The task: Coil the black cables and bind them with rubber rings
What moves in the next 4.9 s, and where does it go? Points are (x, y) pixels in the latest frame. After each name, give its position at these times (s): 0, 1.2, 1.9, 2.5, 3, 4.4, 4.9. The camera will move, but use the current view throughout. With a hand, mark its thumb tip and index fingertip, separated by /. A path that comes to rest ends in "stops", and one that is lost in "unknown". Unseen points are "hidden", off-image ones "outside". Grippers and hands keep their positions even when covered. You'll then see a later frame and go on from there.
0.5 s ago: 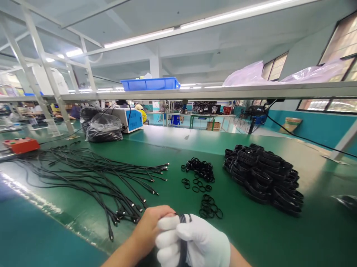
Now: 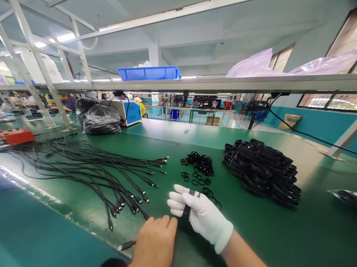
black cable: (187, 208) (184, 231) (194, 222) (191, 239) (195, 240) (180, 220) (179, 219)
left hand: (166, 229)/(173, 235) (179, 211)/(174, 211) (186, 224)/(186, 217) unknown
right hand: (184, 195)/(178, 189) (181, 234)/(162, 242) (195, 250)/(183, 254) (191, 239)/(183, 243) unknown

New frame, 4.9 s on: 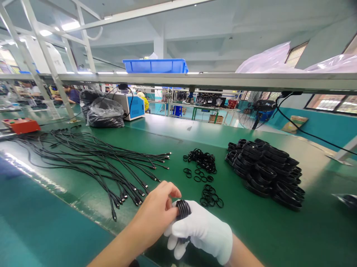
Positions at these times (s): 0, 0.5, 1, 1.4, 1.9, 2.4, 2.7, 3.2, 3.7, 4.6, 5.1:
black cable: (183, 213) (180, 216) (180, 212) (183, 212) (187, 209) (192, 205) (203, 188) (190, 193) (189, 195) (185, 199) (199, 199)
black rubber ring: hidden hidden hidden hidden (208, 197) (184, 180) (182, 187) (181, 199) (179, 199) (175, 199) (184, 208)
left hand: (175, 205)/(179, 201) (171, 208)/(181, 209) (173, 203)/(183, 198) (174, 206)/(185, 197) (205, 196)/(209, 200) (185, 183)/(182, 185) (184, 191)/(180, 194) (182, 196)/(178, 208) (169, 202)/(180, 192) (171, 195)/(174, 204) (176, 208)/(180, 213)
right hand: (171, 233)/(165, 229) (170, 243)/(170, 239) (171, 234)/(171, 232) (172, 228)/(173, 229) unknown

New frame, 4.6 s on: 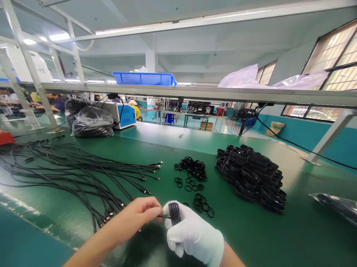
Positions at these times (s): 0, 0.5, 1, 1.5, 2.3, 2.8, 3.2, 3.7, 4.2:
black cable: (175, 214) (186, 213) (182, 214) (167, 212) (168, 219) (167, 219) (164, 222) (163, 219) (163, 214)
black rubber ring: (164, 216) (172, 225) (175, 215) hidden hidden hidden hidden hidden hidden
left hand: (160, 211)/(162, 222) (165, 225)/(169, 231) (176, 212)/(170, 209) (171, 204)/(174, 196) (171, 218)/(165, 222) (159, 218)/(166, 207) (157, 216)/(166, 212) (156, 211)/(165, 208) (158, 211)/(163, 200)
right hand: (170, 240)/(163, 217) (182, 247)/(175, 213) (178, 236)/(167, 206) (174, 207)/(161, 210) (164, 233)/(162, 220) (161, 239)/(157, 218) (159, 248)/(152, 221) (161, 231)/(155, 215) (163, 223)/(156, 214)

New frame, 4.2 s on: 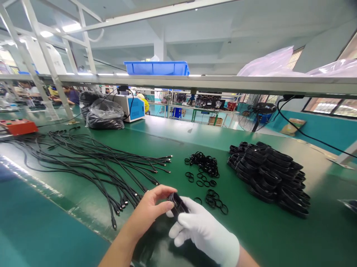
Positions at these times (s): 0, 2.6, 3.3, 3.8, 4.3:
left hand: (173, 203)/(177, 192) (175, 237)/(177, 242) (131, 164)/(129, 161) (147, 157)/(146, 153) (133, 181)/(148, 181)
right hand: (179, 215)/(170, 205) (274, 168)/(283, 162) unknown

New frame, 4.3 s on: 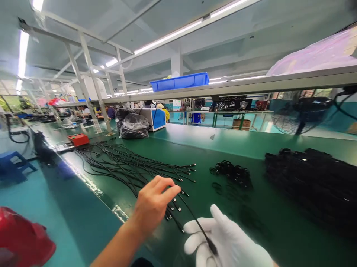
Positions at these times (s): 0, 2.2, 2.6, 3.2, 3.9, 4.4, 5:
black cable: (195, 220) (231, 215) (234, 244) (237, 215) (237, 219) (227, 243) (227, 213)
left hand: (166, 187)/(179, 188) (202, 232)/(205, 240) (220, 214)/(217, 215) (214, 236)/(214, 246) (199, 222)/(203, 224) (211, 228)/(209, 228) (198, 221)/(202, 225)
right hand: (207, 217)/(189, 229) (258, 185)/(244, 184) (239, 249)/(205, 241) (238, 201)/(228, 198) (259, 208)/(244, 207) (228, 242)/(207, 241) (234, 198)/(220, 191)

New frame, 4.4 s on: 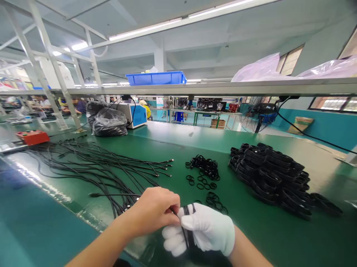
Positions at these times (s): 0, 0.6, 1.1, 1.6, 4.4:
black cable: (187, 226) (192, 201) (180, 227) (183, 231) (179, 225)
left hand: (176, 216)/(175, 217) (168, 213)/(172, 216) (174, 226)/(170, 216) (174, 208)/(178, 211) (172, 213)/(185, 221)
right hand: (185, 224)/(170, 228) (195, 187)/(186, 182) (175, 216)/(171, 221) (176, 219)/(165, 230) (171, 261)/(160, 208)

